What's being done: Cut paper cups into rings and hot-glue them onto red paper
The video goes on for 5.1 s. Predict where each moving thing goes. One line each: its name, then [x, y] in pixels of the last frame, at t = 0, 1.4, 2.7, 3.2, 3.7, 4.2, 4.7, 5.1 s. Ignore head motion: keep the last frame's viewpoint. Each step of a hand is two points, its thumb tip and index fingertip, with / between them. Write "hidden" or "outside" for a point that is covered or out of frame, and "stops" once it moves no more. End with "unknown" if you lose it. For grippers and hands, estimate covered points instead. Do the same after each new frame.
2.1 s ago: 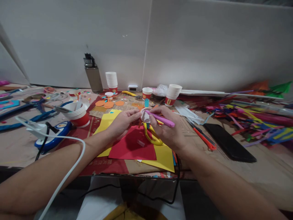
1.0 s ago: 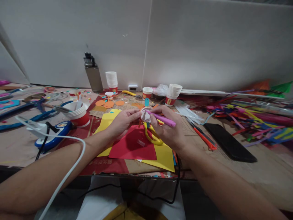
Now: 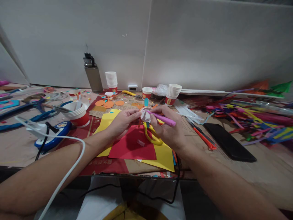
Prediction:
pink marker pen: [163, 118] [163, 118] [164, 117] [174, 107] [164, 109] [164, 109] [162, 111] [180, 109]
left hand: [144, 112]/[145, 116] [145, 112]/[145, 116] [144, 114]/[146, 116] [139, 109]/[140, 109] [140, 112]/[142, 110] [135, 102]/[138, 106] [142, 115]/[140, 116] [142, 113]/[138, 115]
right hand: [150, 115]/[152, 115] [151, 115]/[153, 115] [151, 113]/[152, 113] [165, 100]/[162, 99] [153, 110]/[155, 105] [152, 110]/[153, 105] [150, 114]/[150, 107] [169, 99]/[162, 103]

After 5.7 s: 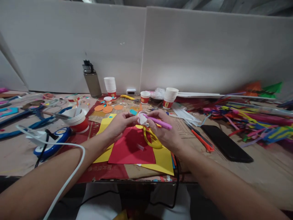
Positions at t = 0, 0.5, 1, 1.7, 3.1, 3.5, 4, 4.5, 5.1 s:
pink marker pen: [158, 122] [158, 122] [157, 122] [156, 124] [156, 124] [165, 119] [169, 117] [160, 119] [158, 119]
right hand: [147, 119]/[147, 117] [147, 120]/[147, 118] [146, 120]/[146, 118] [146, 122]/[146, 121] [146, 122]/[146, 121] [155, 115]/[152, 110] [155, 113]/[152, 114] [148, 118]/[147, 117] [147, 119]/[146, 117]

